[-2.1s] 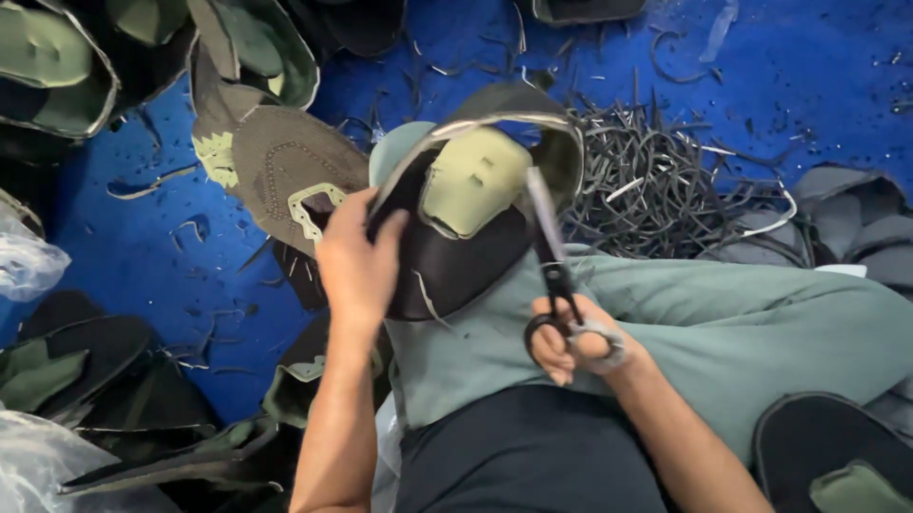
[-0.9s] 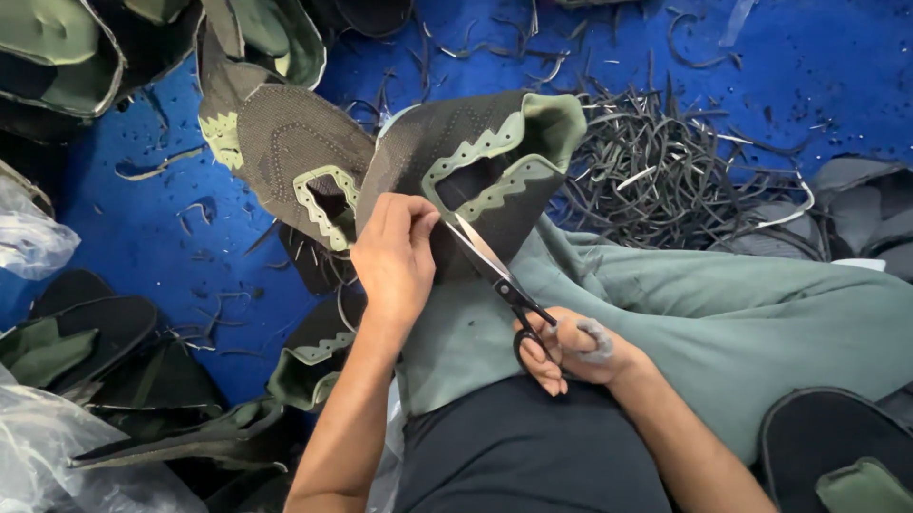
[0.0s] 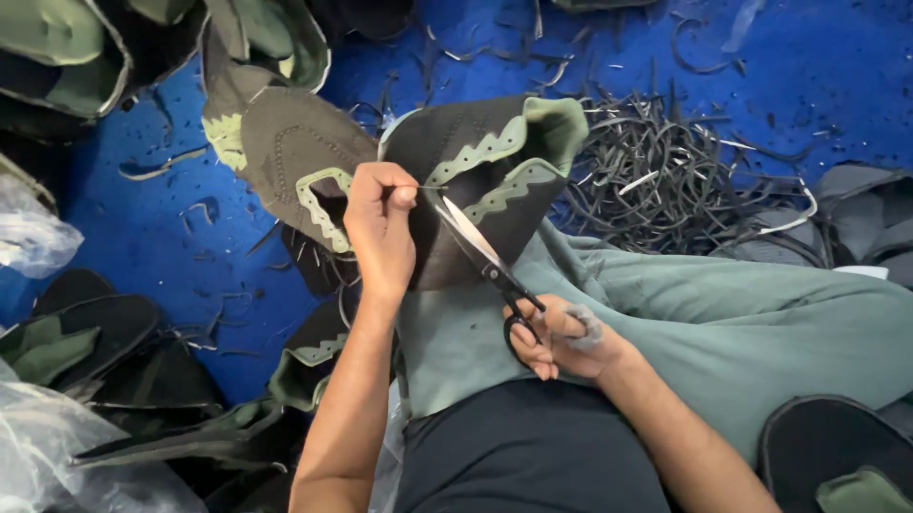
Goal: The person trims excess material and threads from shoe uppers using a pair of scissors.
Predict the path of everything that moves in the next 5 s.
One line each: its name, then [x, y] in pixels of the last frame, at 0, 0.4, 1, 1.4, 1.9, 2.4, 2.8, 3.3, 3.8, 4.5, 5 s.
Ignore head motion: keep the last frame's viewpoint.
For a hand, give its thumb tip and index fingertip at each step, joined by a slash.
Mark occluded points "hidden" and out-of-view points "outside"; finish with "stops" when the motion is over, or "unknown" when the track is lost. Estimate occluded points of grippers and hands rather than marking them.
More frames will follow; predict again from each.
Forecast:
black-handled scissors: [494, 272] [504, 267] [480, 271] [485, 274] [521, 294] [525, 241] [526, 236] [531, 249] [531, 252] [517, 247] [623, 195]
dark olive shoe upper with green lining: [471, 185] [464, 190] [464, 190] [483, 176] [424, 172] [444, 233] [451, 235] [455, 235] [454, 240] [446, 239] [455, 215]
left hand: [403, 188]/[403, 189] [356, 181]/[362, 184] [399, 234]/[377, 208] [530, 206]/[515, 138] [406, 187]/[413, 161] [422, 240]/[425, 225] [420, 240]/[426, 228] [416, 238]/[422, 224] [421, 241]/[427, 228] [410, 244]/[416, 230] [522, 292]/[540, 248]
right hand: [556, 317]/[524, 336] [546, 317]/[537, 334] [532, 320]/[509, 339] [501, 319]/[503, 335] [539, 375]/[545, 358] [506, 297]/[563, 281] [513, 274]/[564, 275] [515, 293]/[554, 286] [508, 304]/[557, 286] [506, 286]/[547, 272] [544, 238]/[563, 220]

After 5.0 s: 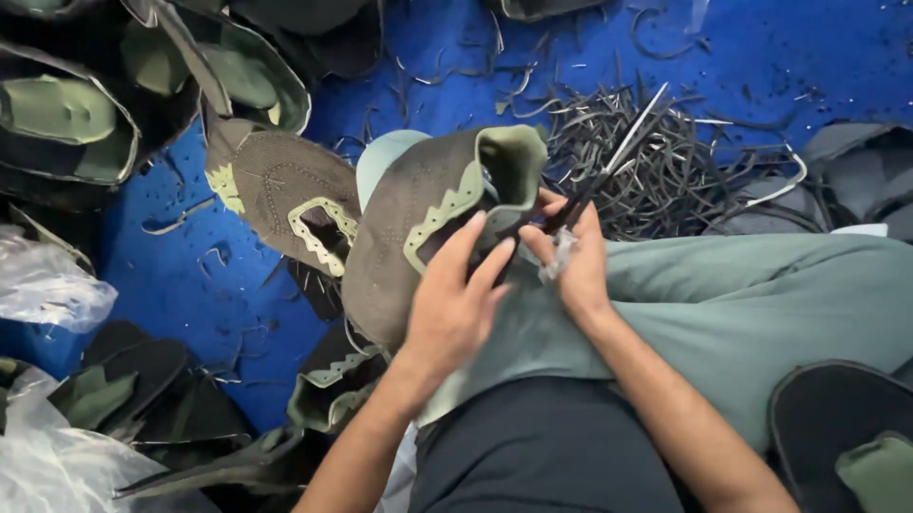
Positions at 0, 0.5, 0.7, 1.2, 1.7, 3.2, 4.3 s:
black-handled scissors: [599, 178] [585, 171] [609, 186] [599, 179] [606, 174] [599, 192] [610, 194]
dark olive shoe upper with green lining: [439, 221] [435, 214] [446, 149] [466, 201] [469, 199] [462, 208] [448, 226]
left hand: [503, 287]/[508, 242] [380, 247]/[345, 214] [419, 306]/[448, 263] [410, 256]/[394, 220] [419, 252]/[433, 236] [428, 274]/[415, 265] [352, 233]/[363, 206]
right hand: [526, 232]/[545, 211] [533, 222]/[542, 215] [544, 236]/[547, 222] [526, 239]/[539, 208] [536, 232]/[547, 208] [528, 241]/[543, 213] [551, 252]/[564, 226]

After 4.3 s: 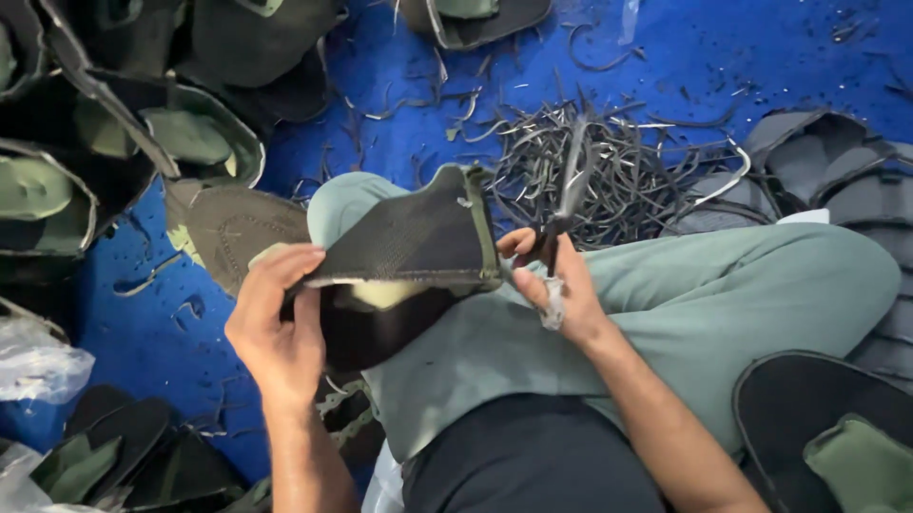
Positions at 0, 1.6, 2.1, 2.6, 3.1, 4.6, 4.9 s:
black-handled scissors: [561, 217] [590, 213] [619, 177] [483, 278] [316, 157] [522, 260] [485, 292]
dark olive shoe upper with green lining: [250, 235] [250, 235] [230, 211] [144, 99] [98, 163] [389, 240] [397, 240]
brown shoe upper with pale green eyelet trim: [183, 217] [183, 217] [203, 197] [241, 161] [276, 165] [232, 161] [232, 161]
left hand: [307, 285]/[313, 259] [401, 231]/[373, 184] [210, 220]/[171, 196] [114, 96]/[73, 145] [145, 229]/[96, 269] [327, 278]/[295, 252] [367, 295]/[335, 268]
right hand: [511, 279]/[522, 251] [562, 222]/[553, 230] [568, 214]/[561, 222] [502, 345]/[466, 321] [344, 220]/[351, 238] [510, 332]/[523, 327] [512, 362]/[520, 362]

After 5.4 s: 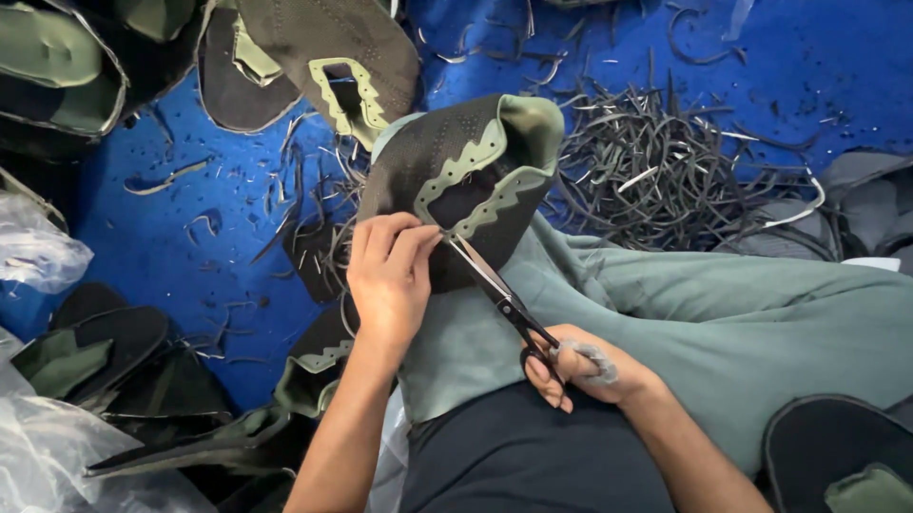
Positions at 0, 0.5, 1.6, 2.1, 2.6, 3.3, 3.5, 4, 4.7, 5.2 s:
black-handled scissors: [506, 304] [498, 289] [482, 263] [515, 276] [583, 178] [609, 198] [584, 247] [505, 260] [614, 211] [594, 194]
dark olive shoe upper with green lining: [459, 185] [460, 186] [470, 187] [469, 193] [467, 193] [462, 198] [463, 203] [469, 204] [400, 106] [456, 200]
left hand: [436, 236]/[435, 226] [421, 238]/[418, 236] [411, 213]/[403, 210] [434, 203]/[408, 153] [447, 204]/[443, 169] [447, 195]/[452, 179] [447, 201]/[455, 189] [399, 185]/[395, 183] [401, 273]/[405, 257] [390, 266]/[395, 254]
right hand: [553, 358]/[547, 374] [555, 337]/[547, 356] [543, 309]/[526, 332] [592, 315]/[525, 356] [552, 196]/[558, 202] [558, 253]/[571, 238] [576, 317]/[564, 308] [554, 324]/[526, 329] [575, 283]/[558, 260] [520, 249]/[532, 229]

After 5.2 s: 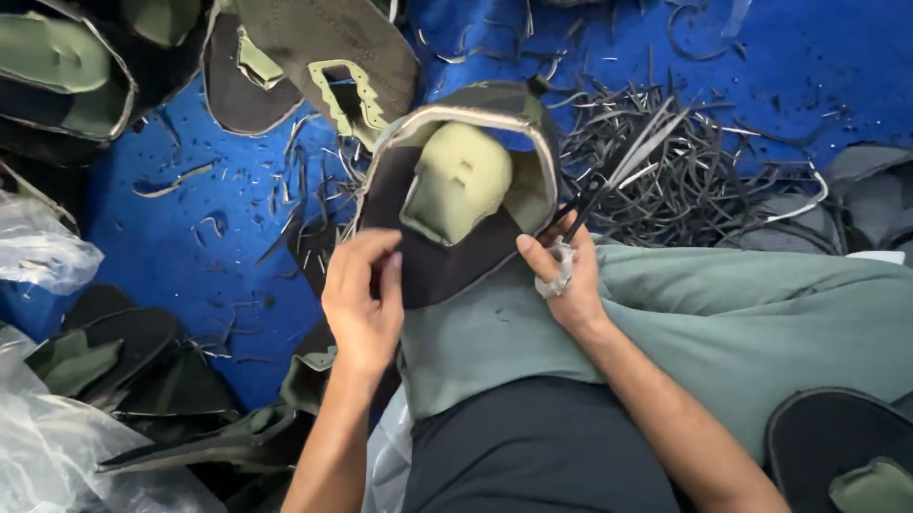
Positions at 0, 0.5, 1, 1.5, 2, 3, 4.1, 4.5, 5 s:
black-handled scissors: [598, 188] [592, 241] [504, 297] [491, 307] [494, 281] [476, 268] [475, 268] [494, 245] [479, 264]
dark olive shoe upper with green lining: [459, 192] [467, 185] [462, 184] [439, 200] [465, 179] [462, 188] [473, 186] stops
left hand: [393, 258]/[399, 246] [463, 249]/[453, 219] [409, 234]/[409, 234] [413, 256]/[393, 237] [405, 215]/[404, 218] [353, 186]/[335, 163] [424, 145]/[394, 113] [402, 132]/[394, 130] [417, 150]/[403, 132]
right hand: [523, 242]/[536, 223] [541, 282]/[557, 265] [567, 352]/[545, 367] [551, 353]/[531, 368] [557, 329]/[536, 350] [515, 329]/[515, 327] [493, 315]/[504, 331] [552, 299]/[510, 314] [504, 315]/[515, 328]

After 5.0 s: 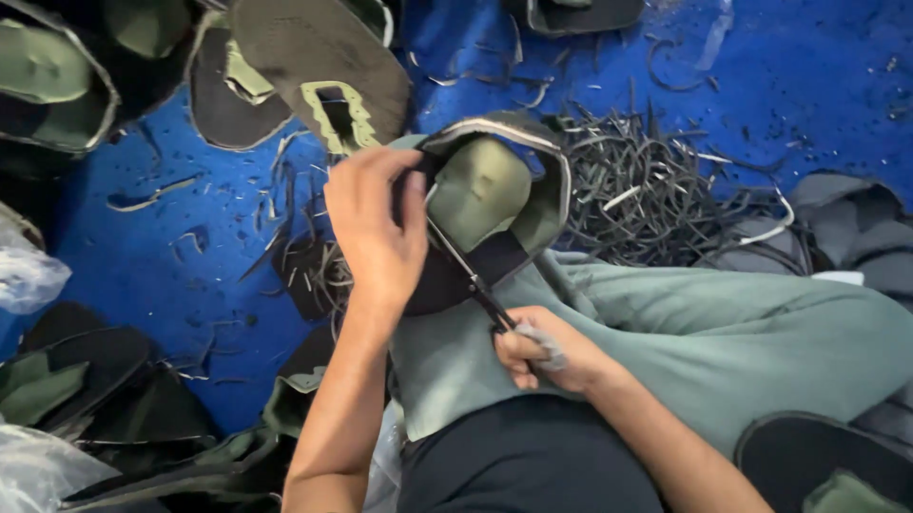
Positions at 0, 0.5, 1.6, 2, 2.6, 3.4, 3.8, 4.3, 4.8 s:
black-handled scissors: [478, 286] [480, 298] [503, 308] [567, 287] [626, 249] [526, 268] [558, 300] [580, 269] [591, 265]
dark olive shoe upper with green lining: [474, 207] [464, 215] [470, 210] [465, 205] [463, 201] [473, 223] [461, 197] [490, 175] hidden
left hand: [421, 177]/[410, 160] [497, 199]/[497, 197] [431, 213]/[441, 200] [437, 213]/[442, 200] [381, 234]/[369, 223] [439, 262]/[391, 195] [434, 247]/[420, 225] [446, 229]/[425, 209] unknown
right hand: [503, 338]/[513, 350] [491, 334]/[500, 344] [524, 369]/[528, 378] [594, 367]/[574, 358] [634, 306]/[591, 309] [538, 322]/[544, 335] [628, 345]/[552, 371] [645, 314]/[577, 340] [616, 272]/[584, 280]

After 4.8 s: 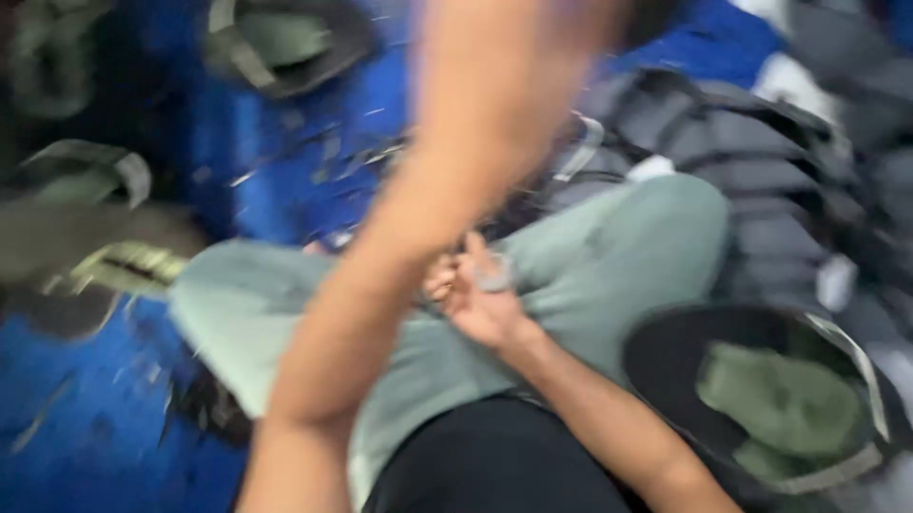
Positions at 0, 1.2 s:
black-handled scissors: [459, 248] [487, 236]

